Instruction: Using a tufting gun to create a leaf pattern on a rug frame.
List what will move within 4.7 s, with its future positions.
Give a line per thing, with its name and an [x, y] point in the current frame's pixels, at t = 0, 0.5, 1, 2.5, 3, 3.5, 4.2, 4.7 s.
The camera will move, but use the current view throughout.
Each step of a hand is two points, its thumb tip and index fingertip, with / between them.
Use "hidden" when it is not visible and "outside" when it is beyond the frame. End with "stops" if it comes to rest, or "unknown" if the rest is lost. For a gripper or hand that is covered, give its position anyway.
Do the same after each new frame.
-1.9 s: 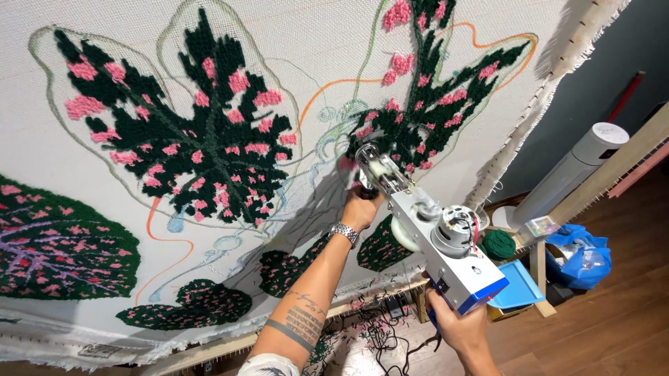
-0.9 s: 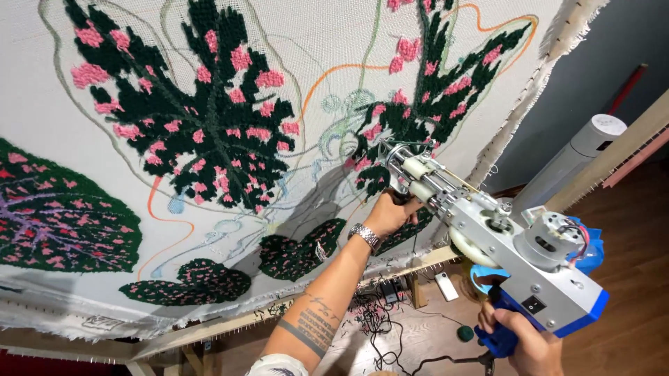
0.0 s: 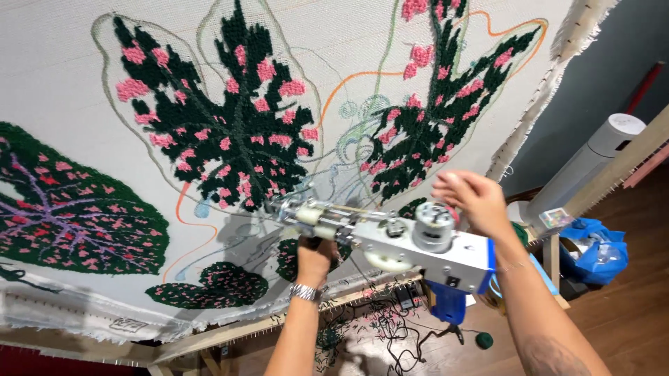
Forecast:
white and blue tufting gun: [392, 241] [346, 267] [362, 262] [346, 285] [355, 287] [353, 287] [350, 285] [359, 286]
left hand: [331, 233]/[332, 232] [296, 262]/[297, 261] [304, 263]/[302, 261] [297, 292]/[298, 290] [303, 289]/[301, 277] [304, 288]/[297, 273] [301, 284]/[297, 270] [304, 281]/[299, 268]
right hand: [456, 177]/[440, 175] [385, 146]/[389, 141] [399, 165]/[405, 162] [387, 146]/[392, 145] [385, 145]/[389, 144] [392, 158]/[390, 157] [377, 166]/[377, 165] [371, 157]/[373, 159]

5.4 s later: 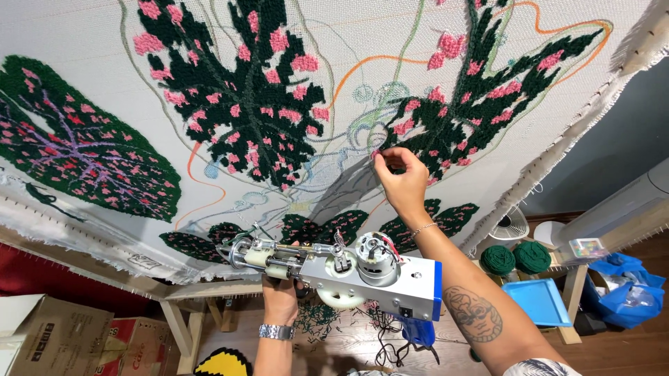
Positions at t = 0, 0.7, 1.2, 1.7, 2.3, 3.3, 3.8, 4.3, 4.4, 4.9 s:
white and blue tufting gun: [342, 276] [340, 276] [345, 274] [375, 271] [509, 242] [502, 250] [470, 228] [445, 221] stops
left hand: [294, 260]/[293, 245] [293, 260]/[290, 246] [295, 256]/[296, 243] [321, 253]/[322, 250] [415, 221]/[419, 223] [425, 215]/[435, 210] [421, 194]/[421, 194] [408, 182]/[406, 187] [409, 181]/[406, 183] [412, 177]/[409, 181]
right hand: [378, 156]/[383, 156] [386, 167]/[393, 167] [382, 176]/[382, 174] [418, 221]/[409, 216] [558, 313]/[532, 291] [502, 309]/[501, 300] [463, 292]/[468, 290] [430, 281]/[439, 270] stops

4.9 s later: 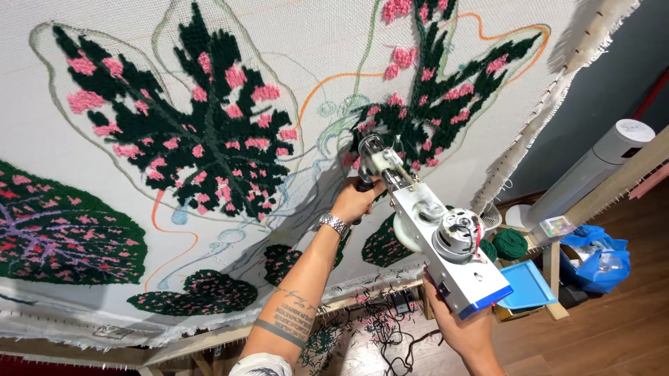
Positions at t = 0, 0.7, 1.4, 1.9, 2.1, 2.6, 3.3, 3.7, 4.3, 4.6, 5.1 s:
white and blue tufting gun: [430, 223] [482, 256] [470, 252] [465, 249] [451, 243] [422, 234] [511, 258] [503, 257] [477, 253] stops
left hand: [386, 185]/[383, 189] [420, 209]/[414, 206] [416, 215]/[415, 218] [413, 212]/[411, 213] [408, 208]/[407, 205] [394, 203]/[392, 194] [367, 163]/[381, 163] [385, 185]/[389, 188] [421, 228]/[410, 224] [420, 226]/[409, 224] [420, 223]/[414, 221]
right hand: [428, 287]/[435, 274] [479, 324]/[480, 301] [474, 320]/[473, 304] [467, 316]/[469, 308] [456, 312]/[462, 305] [430, 308]/[433, 294] [519, 332]/[518, 300] [513, 334]/[514, 308] [485, 326]/[486, 309] [483, 325]/[480, 304] [483, 324]/[481, 306]

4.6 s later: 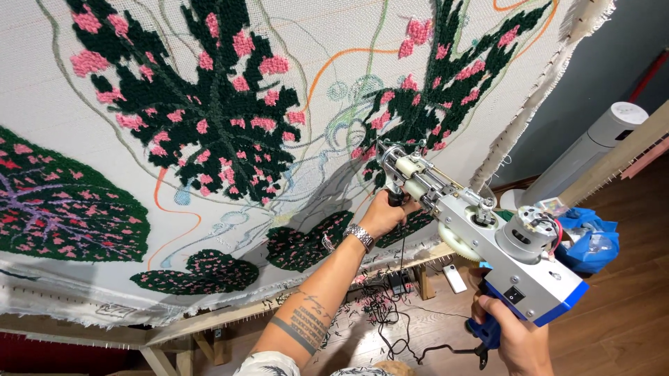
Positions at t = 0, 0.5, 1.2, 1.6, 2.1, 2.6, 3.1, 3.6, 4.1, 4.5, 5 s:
white and blue tufting gun: [478, 230] [480, 228] [450, 211] [427, 213] [431, 212] [450, 222] [493, 234] [477, 230] [475, 228] [448, 213] [436, 209]
left hand: [420, 206]/[408, 204] [421, 203]/[414, 201] [406, 187]/[399, 188] [388, 185]/[382, 185] [382, 190]/[378, 182] [404, 185]/[399, 180] [426, 189]/[420, 189] [421, 198]/[415, 199] [418, 200]/[413, 199] [402, 185]/[399, 185] [390, 187]/[389, 183]
right hand: [484, 299]/[481, 280] [484, 298]/[482, 281] [459, 280]/[462, 275] [430, 278]/[436, 274] [433, 273]/[438, 269] [454, 291]/[457, 278] [495, 300]/[496, 281] [485, 297]/[482, 271] [483, 294]/[479, 270] [451, 280]/[456, 273] [439, 274]/[445, 265]

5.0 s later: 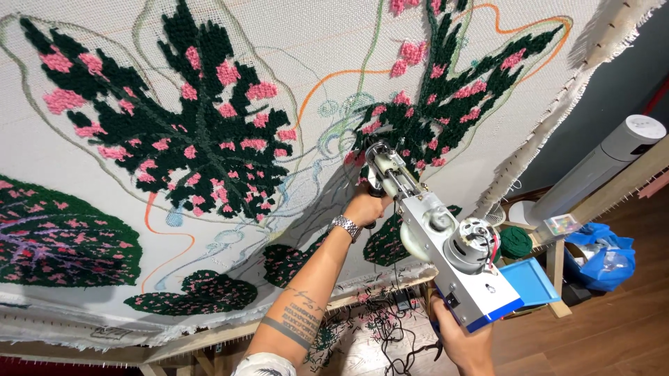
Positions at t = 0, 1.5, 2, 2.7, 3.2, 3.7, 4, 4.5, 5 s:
white and blue tufting gun: [437, 230] [497, 254] [522, 251] [589, 257] [576, 263] [557, 266] [538, 260] [523, 242] [517, 241]
left hand: [390, 204]/[390, 199] [424, 208]/[421, 203] [430, 199]/[426, 188] [382, 168]/[386, 163] [377, 161]/[383, 161] [382, 168]/[387, 170] [414, 222]/[415, 199] [434, 213]/[438, 206] [441, 217]/[436, 214]
right hand: [436, 301]/[443, 292] [506, 335]/[503, 325] [530, 335]/[516, 300] [588, 349]/[563, 306] [577, 349]/[558, 317] [555, 343]/[548, 311] [548, 345]/[541, 308] [544, 333]/[530, 287] [537, 323]/[525, 288]

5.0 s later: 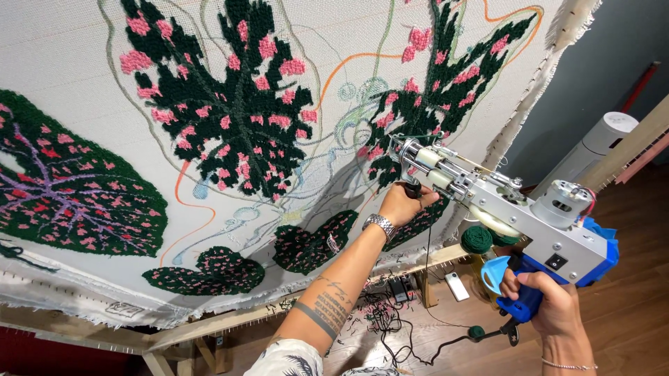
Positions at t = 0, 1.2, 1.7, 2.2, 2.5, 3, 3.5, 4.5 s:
white and blue tufting gun: [504, 211] [476, 199] [435, 200] [425, 198] [416, 201] [421, 200] [484, 220] [496, 223]
left hand: [436, 197]/[431, 196] [423, 191]/[418, 189] [394, 177]/[389, 177] [383, 170]/[375, 178] [380, 169]/[377, 178] [382, 163]/[376, 173] [424, 191]/[422, 190] [374, 142]/[384, 142]
right hand: [523, 275]/[512, 249] [489, 262]/[486, 246] [447, 262]/[459, 246] [431, 259]/[436, 253] [426, 263]/[429, 250] [427, 261]/[432, 253] [493, 286]/[493, 277] [506, 288]/[498, 260]

